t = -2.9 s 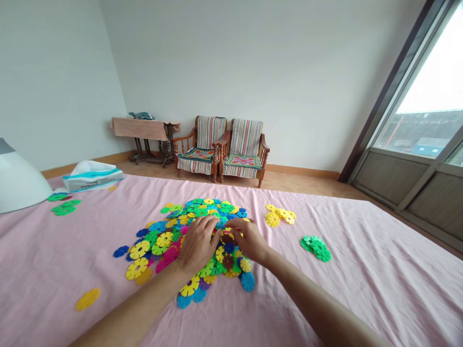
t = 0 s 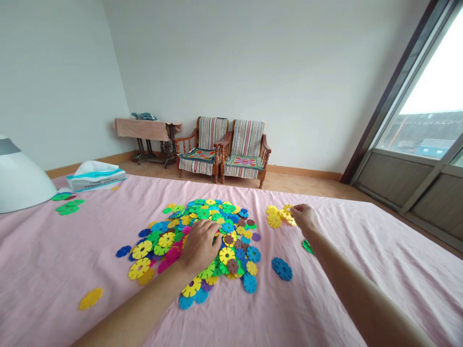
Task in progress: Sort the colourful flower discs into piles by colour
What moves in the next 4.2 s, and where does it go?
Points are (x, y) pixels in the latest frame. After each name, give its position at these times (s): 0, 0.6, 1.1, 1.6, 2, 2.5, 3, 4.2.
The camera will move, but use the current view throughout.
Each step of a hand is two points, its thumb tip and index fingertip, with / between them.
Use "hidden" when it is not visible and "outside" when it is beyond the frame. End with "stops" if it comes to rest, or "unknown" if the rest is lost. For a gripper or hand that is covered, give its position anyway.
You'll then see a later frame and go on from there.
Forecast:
blue flower disc: (253, 254) (253, 254) (253, 254) (253, 254) (253, 254) (253, 254) (253, 253) (281, 264)
left hand: (220, 233)/(223, 230) (220, 234)/(224, 230) (219, 233)/(223, 229) (226, 213)/(228, 210) (236, 219)/(232, 213) (223, 235)/(228, 224) (229, 267)/(238, 251) (233, 267)/(239, 246)
right hand: (291, 210)/(290, 210) (288, 223)/(280, 221) (281, 230)/(271, 227) (280, 231)/(271, 229) (280, 231)/(271, 229) (280, 231)/(271, 230) (260, 254)/(254, 244) (283, 278)/(271, 267)

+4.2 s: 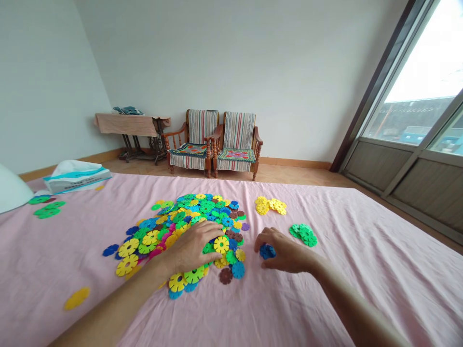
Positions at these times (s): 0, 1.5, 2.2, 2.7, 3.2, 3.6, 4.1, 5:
yellow flower disc: hidden (225, 257) (273, 214) stops
blue flower disc: hidden hidden hidden hidden hidden (276, 258) (286, 256) (286, 256)
left hand: (222, 257)/(227, 237) (207, 223)/(207, 220) (206, 223)/(205, 220) (204, 222)/(205, 221) (204, 222)/(205, 221) (203, 223)/(205, 221) (197, 219)/(204, 216) (197, 220)/(202, 217)
right hand: (269, 263)/(258, 254) (230, 252)/(229, 250) (274, 215)/(272, 214) (209, 277)/(201, 260) (205, 294)/(205, 273) (258, 252)/(256, 257) (230, 252)/(225, 247) (202, 266)/(203, 249)

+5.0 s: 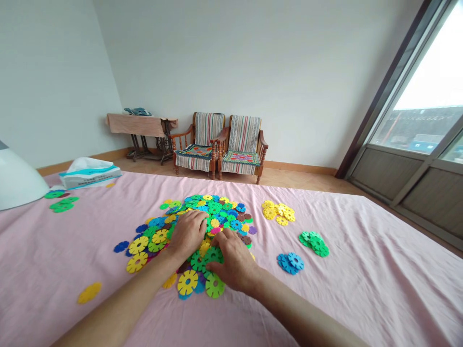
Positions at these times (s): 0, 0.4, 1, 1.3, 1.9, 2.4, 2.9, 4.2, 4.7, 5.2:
green flower disc: (213, 257) (273, 224) (293, 233) (305, 238) (305, 238) hidden hidden hidden hidden hidden
green flower disc: hidden hidden hidden hidden (210, 271) (277, 224) (305, 238) stops
left hand: (205, 220)/(209, 218) (205, 221)/(210, 219) (205, 220)/(209, 218) (204, 220)/(209, 218) (205, 220)/(210, 217) (206, 220)/(210, 218) (205, 220)/(210, 217) (195, 214)/(202, 212) (197, 218)/(202, 215) (206, 226)/(206, 216)
right hand: (210, 267)/(212, 249) (274, 220)/(271, 223) (276, 220)/(275, 224) (226, 266)/(213, 256) (219, 271)/(215, 264) (282, 219)/(279, 221) (321, 222)/(317, 220) (258, 244)/(254, 250) (255, 251)/(250, 253) (256, 251)/(250, 254)

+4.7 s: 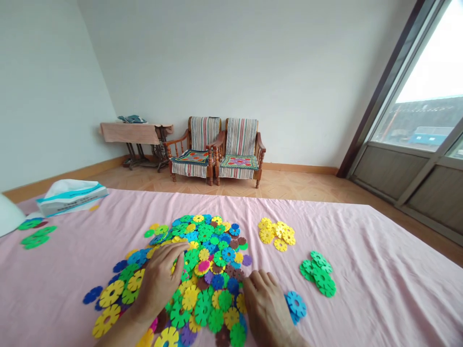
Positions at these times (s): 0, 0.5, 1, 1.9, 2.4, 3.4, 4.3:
yellow flower disc: hidden (217, 223) (217, 223) (219, 220) (266, 224) stops
yellow flower disc: hidden hidden hidden hidden hidden (223, 228) (259, 228)
left hand: (183, 254)/(190, 249) (194, 263)/(194, 249) (194, 233)/(198, 231) (218, 221)/(219, 223) (257, 223)/(260, 218) (226, 222)/(222, 228) (245, 222)/(249, 221)
right hand: (250, 290)/(245, 295) (251, 290)/(245, 295) (248, 305)/(244, 316) (243, 315)/(236, 321) (248, 312)/(245, 321) (252, 311)/(249, 322) (253, 313)/(249, 320)

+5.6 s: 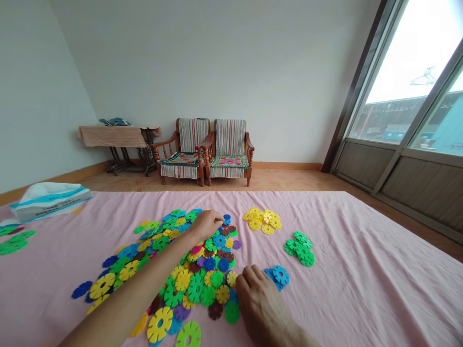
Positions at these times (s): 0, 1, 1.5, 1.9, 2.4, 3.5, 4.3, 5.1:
blue flower disc: (219, 240) (215, 244) (262, 249) (273, 281) stops
green flower disc: hidden hidden (215, 247) (215, 247) (214, 247) (314, 245) (312, 254) (312, 254)
left hand: (221, 222)/(226, 224) (196, 247)/(200, 243) (195, 247)/(200, 243) (195, 247)/(199, 244) (195, 247)/(200, 244) (195, 247)/(200, 243) (194, 246)/(200, 244) (182, 236)/(185, 237)
right hand: (240, 286)/(237, 292) (226, 246)/(219, 243) (269, 241)/(260, 246) (278, 249)/(270, 251) (222, 255)/(214, 247) (317, 235)/(312, 236) (220, 273)/(214, 267) (195, 299)/(194, 278)

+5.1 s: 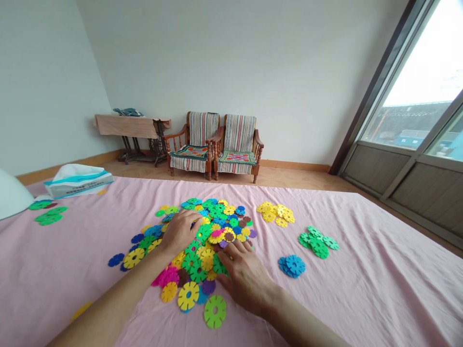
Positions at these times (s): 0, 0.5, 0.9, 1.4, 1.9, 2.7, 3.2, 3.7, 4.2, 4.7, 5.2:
green flower disc: (219, 265) (254, 227) (321, 233) (318, 233) (315, 233) hidden hidden hidden hidden hidden hidden
green flower disc: hidden (220, 259) (220, 259) (220, 259) (220, 259) (297, 217) (313, 239) stops
left hand: (202, 220)/(204, 222) (203, 220)/(204, 221) (202, 220)/(204, 220) (202, 220)/(205, 220) (202, 220)/(205, 221) (202, 221)/(205, 220) (202, 221)/(204, 219) (202, 221)/(205, 221) (203, 223)/(201, 223) (203, 232)/(206, 226) (204, 222)/(207, 219)
right hand: (218, 275)/(216, 257) (258, 224)/(253, 230) (327, 224)/(322, 227) (297, 214)/(293, 212) (220, 273)/(218, 256) (303, 217)/(296, 217) (332, 224)/(327, 222) (249, 241)/(243, 239) (238, 254)/(231, 251) (240, 253)/(232, 247) (228, 240)/(231, 233)

